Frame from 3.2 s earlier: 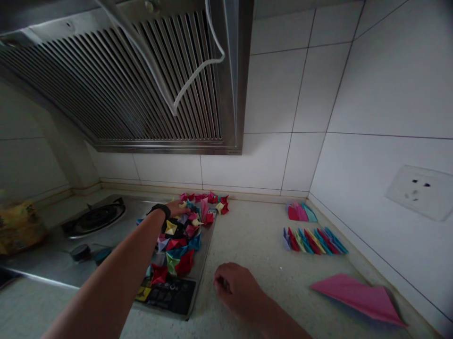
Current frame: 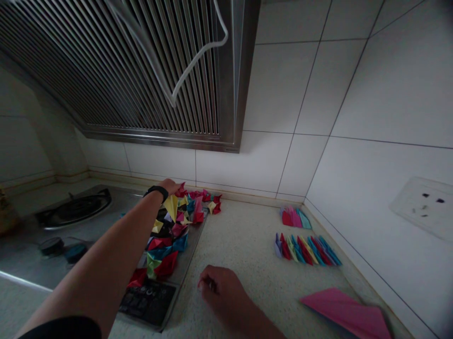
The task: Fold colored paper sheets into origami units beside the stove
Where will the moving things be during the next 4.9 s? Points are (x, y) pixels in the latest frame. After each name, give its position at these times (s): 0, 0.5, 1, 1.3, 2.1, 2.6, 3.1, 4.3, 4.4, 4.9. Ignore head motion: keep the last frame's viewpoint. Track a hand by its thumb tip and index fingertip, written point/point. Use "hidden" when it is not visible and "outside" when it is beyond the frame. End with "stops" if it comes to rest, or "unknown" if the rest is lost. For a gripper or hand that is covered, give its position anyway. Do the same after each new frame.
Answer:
small pink origami boat: hidden hidden hidden hidden (197, 181) (237, 228) (250, 266) (251, 258) stops
red origami boat: (198, 218) (198, 218) (198, 218) (208, 219) (218, 224) stops
right hand: (205, 285)/(201, 288) (207, 285)/(201, 287) (209, 284)/(203, 285) (209, 282)/(203, 285) (209, 280)/(203, 283) (245, 245)/(242, 242) (262, 262)/(256, 261) (261, 256)/(258, 259) (264, 254)/(259, 257) (264, 254)/(259, 258)

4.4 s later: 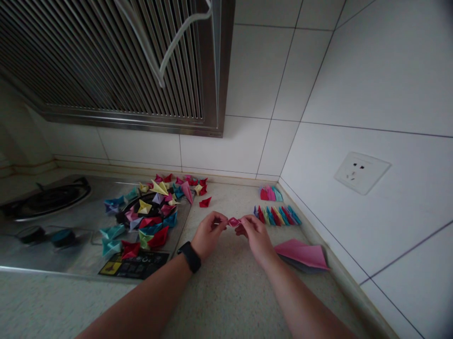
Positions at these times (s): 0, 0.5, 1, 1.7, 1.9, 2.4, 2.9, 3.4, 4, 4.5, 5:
small pink origami boat: (234, 222) (234, 224) (231, 221) (242, 225) (204, 181) hidden hidden hidden hidden hidden hidden
left hand: (227, 222)/(226, 222) (231, 224)/(228, 221) (227, 220)/(228, 219) (235, 238)/(239, 241) (236, 239)/(239, 242) (233, 244)/(237, 248) (233, 245)/(235, 250) (233, 245)/(236, 248) (233, 244)/(238, 244) (208, 190)/(206, 190) unknown
right hand: (243, 220)/(240, 224) (243, 219)/(240, 224) (239, 223)/(236, 224) (246, 217)/(247, 220) (233, 223)/(233, 206) (231, 228)/(227, 227) (232, 229)/(228, 228) (233, 228)/(228, 228) (232, 228)/(227, 229) (231, 228)/(227, 228) (231, 233)/(225, 232)

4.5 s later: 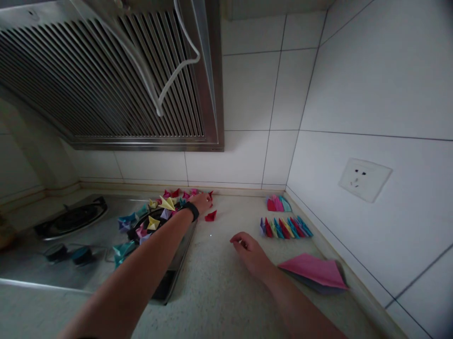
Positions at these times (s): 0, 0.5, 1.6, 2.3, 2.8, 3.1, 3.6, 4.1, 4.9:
pale yellow origami boat: hidden hidden (227, 246) (234, 250) (234, 249) (233, 247) (233, 248) (239, 247) (239, 253)
right hand: (236, 243)/(233, 242) (236, 248)/(231, 247) (235, 243)/(235, 238) (241, 245)/(241, 242) (242, 245)/(241, 238) (244, 242)/(242, 238) (239, 251)/(238, 245) (241, 249)/(240, 245) (242, 257)/(241, 255)

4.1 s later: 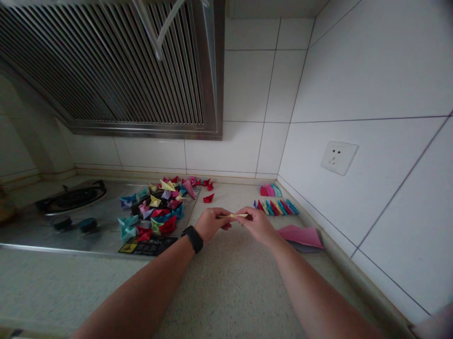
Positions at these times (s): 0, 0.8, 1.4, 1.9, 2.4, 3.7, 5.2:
pale yellow origami boat: (236, 216) (236, 220) (236, 234) (235, 234) (235, 236) stops
left hand: (235, 219)/(234, 218) (237, 222)/(237, 222) (235, 234)/(234, 233) (236, 236)/(234, 228) (231, 235)/(231, 236) (234, 238)/(235, 238) (231, 242)/(233, 239)
right hand: (237, 217)/(236, 216) (238, 223)/(237, 224) (238, 235)/(239, 234) (239, 236)/(239, 231) (240, 239)/(239, 235) (249, 240)/(242, 238) (245, 241)/(244, 238)

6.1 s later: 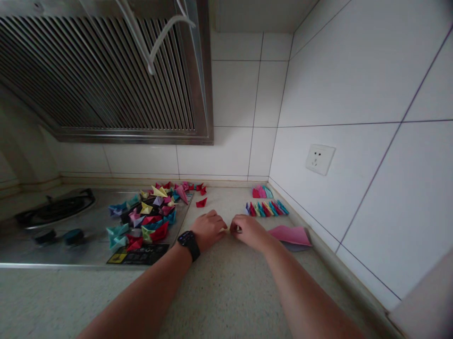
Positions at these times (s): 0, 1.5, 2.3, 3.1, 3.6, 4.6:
right hand: (235, 232)/(232, 231) (235, 232)/(232, 233) (236, 232)/(236, 231) (232, 229)/(230, 224) (229, 232)/(229, 230) (228, 221)/(229, 229)

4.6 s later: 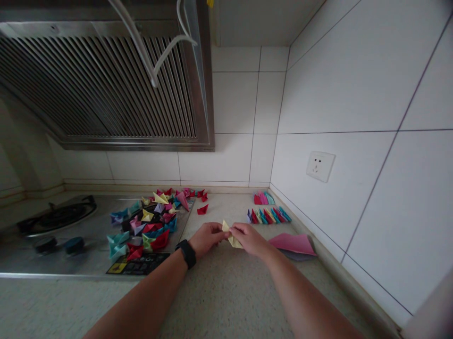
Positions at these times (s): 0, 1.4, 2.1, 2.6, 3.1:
left hand: (229, 233)/(228, 236) (232, 237)/(230, 246) (230, 237)/(225, 248) (226, 226)/(225, 237) (231, 234)/(230, 243)

